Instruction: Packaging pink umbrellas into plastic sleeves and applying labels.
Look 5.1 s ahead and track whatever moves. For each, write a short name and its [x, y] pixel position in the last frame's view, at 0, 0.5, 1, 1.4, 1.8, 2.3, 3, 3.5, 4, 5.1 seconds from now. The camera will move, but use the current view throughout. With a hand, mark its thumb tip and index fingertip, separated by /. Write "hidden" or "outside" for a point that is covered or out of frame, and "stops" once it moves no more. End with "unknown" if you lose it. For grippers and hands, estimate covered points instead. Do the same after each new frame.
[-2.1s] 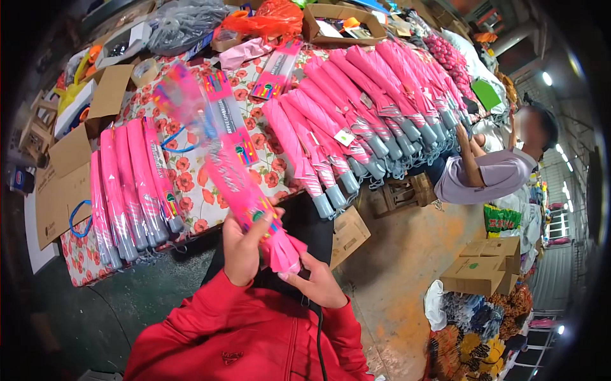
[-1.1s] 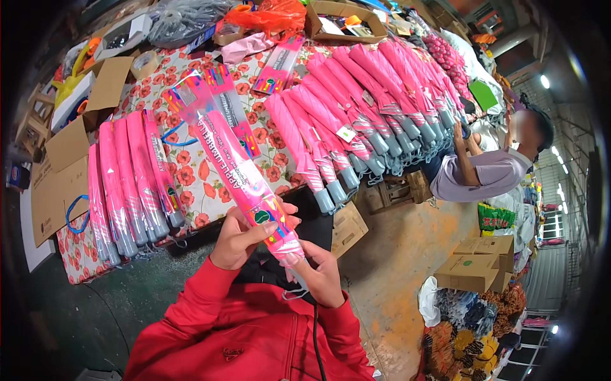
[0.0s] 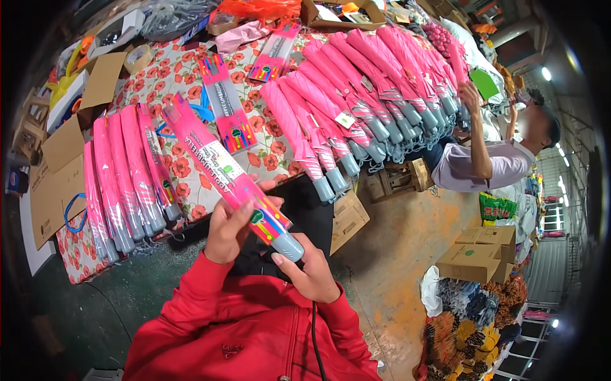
pink folded umbrella: [232, 183] [226, 187] [210, 161] [94, 173] [91, 183] [107, 181] [90, 213] stops
printed plastic sleeve: [221, 171] [213, 178] [207, 147] [90, 165] [91, 179] [106, 177] [88, 209] stops
left hand: [252, 201]/[262, 184] [260, 213]/[266, 199] [231, 198]/[226, 176] [117, 210]/[91, 196] [108, 217]/[98, 204] [105, 198]/[98, 182] [290, 193]/[300, 182] [354, 266]/[360, 263] [344, 276]/[347, 274] [324, 288]/[321, 292]
right hand: [278, 257]/[280, 238] [287, 265]/[282, 253] [293, 251]/[285, 237] [286, 238]/[279, 231] [313, 259]/[304, 247] [367, 330]/[344, 329] outside/[497, 377] unknown

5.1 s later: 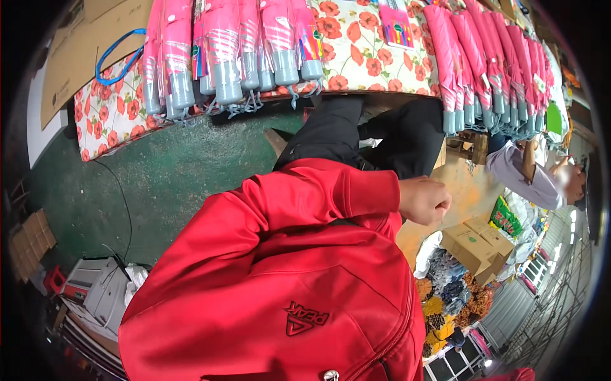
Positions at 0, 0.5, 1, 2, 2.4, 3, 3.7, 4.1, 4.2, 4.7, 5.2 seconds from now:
pink folded umbrella: [444, 62] [444, 62] [444, 62] [444, 62] [444, 62] [437, 62] [448, 92] [408, 100] [410, 100] [409, 107] [400, 110]
printed plastic sleeve: [393, 14] [393, 14] [393, 14] outside outside [463, 50] outside outside outside [461, 5] [435, 2]
left hand: [437, 212]/[430, 215] [424, 197]/[420, 199] [413, 143]/[413, 146] [369, 32]/[361, 36] [383, 13]/[382, 13] [422, 55]/[423, 48] outside outside outside outside [423, 24]/[408, 14]
right hand: [500, 316]/[512, 292] [503, 213]/[495, 178] [548, 225]/[552, 210] [387, 137]/[386, 128] [389, 140]/[389, 130] [433, 121]/[448, 110] [421, 186]/[432, 174] [420, 194]/[437, 180] [419, 193]/[436, 181] [417, 192]/[434, 182] [408, 194]/[426, 182]

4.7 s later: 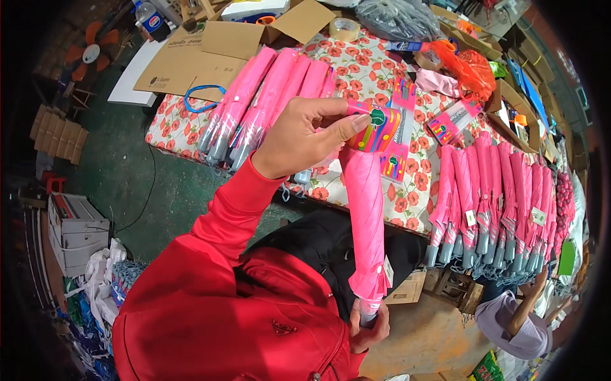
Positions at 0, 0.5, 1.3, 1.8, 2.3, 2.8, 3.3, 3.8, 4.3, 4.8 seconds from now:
pink folded umbrella: [368, 227] [359, 227] [361, 230] [372, 238] [340, 225] [338, 219] [366, 241] [365, 233] [382, 209] [386, 201]
printed plastic sleeve: [370, 129] [363, 130] [381, 138] [405, 150] [390, 141] [368, 146] [393, 156] [391, 140] [404, 125] [397, 127]
left hand: [364, 123]/[362, 126] [361, 150]/[353, 142] [368, 156]/[380, 132] [387, 164]/[398, 136] [355, 159]/[387, 129] [339, 158]/[369, 131] [378, 176]/[391, 150] [372, 167]/[391, 156] [389, 169]/[408, 161] [385, 172]/[400, 169]
right hand: [355, 304]/[373, 300] [346, 302]/[366, 298] [338, 307]/[344, 297] [340, 312]/[340, 298] [332, 307]/[326, 294] [343, 300]/[330, 292] [357, 301]/[337, 294] [351, 296]/[340, 288] [365, 295]/[349, 288] [366, 285]/[355, 276]

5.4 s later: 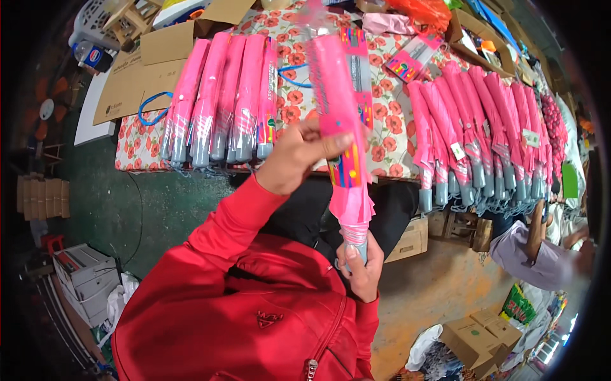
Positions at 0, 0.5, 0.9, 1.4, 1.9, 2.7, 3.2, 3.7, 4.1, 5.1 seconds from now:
pink folded umbrella: [346, 152] [309, 190] [314, 200] [317, 201] [327, 210] [291, 134] [300, 124] [296, 154] [307, 159] [264, 108]
printed plastic sleeve: [334, 95] [285, 92] [307, 109] [316, 108] [321, 142] [301, 98] [301, 99] [287, 115] [301, 129] [253, 85]
left hand: [347, 149]/[360, 134] [317, 114]/[337, 119] [337, 132]/[345, 137] [347, 138]/[349, 141] [353, 181]/[359, 172] [341, 171]/[354, 160] [353, 176]/[365, 165] [342, 160]/[343, 156] [353, 179]/[355, 174] [239, 157]/[237, 145]
right hand: [349, 250]/[343, 236] [350, 245]/[332, 243] [358, 220]/[348, 206] [335, 228]/[341, 204] [334, 233]/[340, 211] [320, 241]/[321, 237] [333, 236]/[339, 235] [334, 251]/[351, 246] [324, 255]/[338, 241] [269, 206]/[279, 222]

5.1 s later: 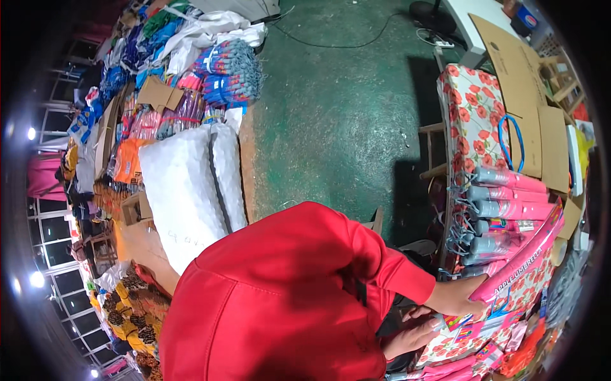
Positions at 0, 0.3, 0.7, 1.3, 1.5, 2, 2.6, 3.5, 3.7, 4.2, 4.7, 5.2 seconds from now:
pink folded umbrella: [496, 278] [495, 281] [491, 292] [490, 304] [478, 286] [517, 203] [508, 176] stops
printed plastic sleeve: [514, 267] [510, 265] [509, 278] [508, 292] [495, 279] [523, 202] [512, 176] stops
printed plastic sleeve: [490, 323] [490, 323] [490, 323] [490, 323] [490, 323] [490, 323] [490, 323] [490, 323] [495, 321] [475, 338] [461, 341] [495, 333]
left hand: [481, 309]/[487, 296] [481, 302]/[478, 294] [476, 310]/[477, 294] [466, 325]/[477, 300] [464, 314]/[484, 291] [505, 235]/[519, 212] [477, 310]/[480, 306] [481, 316]/[478, 309] [487, 320]/[485, 316] [470, 341]/[469, 338] [460, 343]/[457, 342] [505, 342]/[503, 343]
right hand: [441, 325]/[420, 318] [442, 326]/[419, 320] [439, 327]/[420, 317] [442, 349]/[445, 335] [430, 319]/[426, 314] [406, 309]/[400, 305] [397, 302]/[396, 297] [398, 298]/[394, 294] [398, 299]/[395, 295] [396, 360]/[400, 361] [405, 353]/[409, 355] [388, 359]/[393, 360]

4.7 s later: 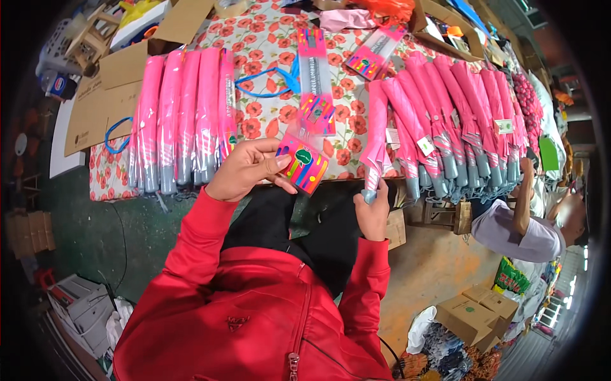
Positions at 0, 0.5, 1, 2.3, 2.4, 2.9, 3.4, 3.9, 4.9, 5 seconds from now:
pink folded umbrella: [375, 141] [371, 154] [310, 180] [317, 188] [314, 189] [308, 196] [301, 185] [288, 175] [296, 208] [295, 207]
printed plastic sleeve: [307, 143] [264, 106] [276, 71] [275, 85] [271, 84] [282, 84] [268, 80] [237, 90] [286, 122] [286, 122]
left hand: [285, 163]/[293, 162] [234, 104]/[248, 100] [229, 77]/[242, 76] [258, 115]/[249, 111] [255, 116]/[248, 107] [255, 127]/[264, 109] [262, 130]/[284, 108] [257, 134]/[268, 124] [307, 178]/[313, 165] [307, 177]/[314, 165]
right hand: [363, 196]/[370, 185] [342, 242]/[348, 233] [336, 274]/[344, 260] [337, 269]/[346, 254] [331, 270]/[338, 255] [319, 273]/[313, 269] [319, 260]/[309, 252] [312, 240]/[318, 222] [318, 224]/[314, 204] [310, 228]/[314, 205]

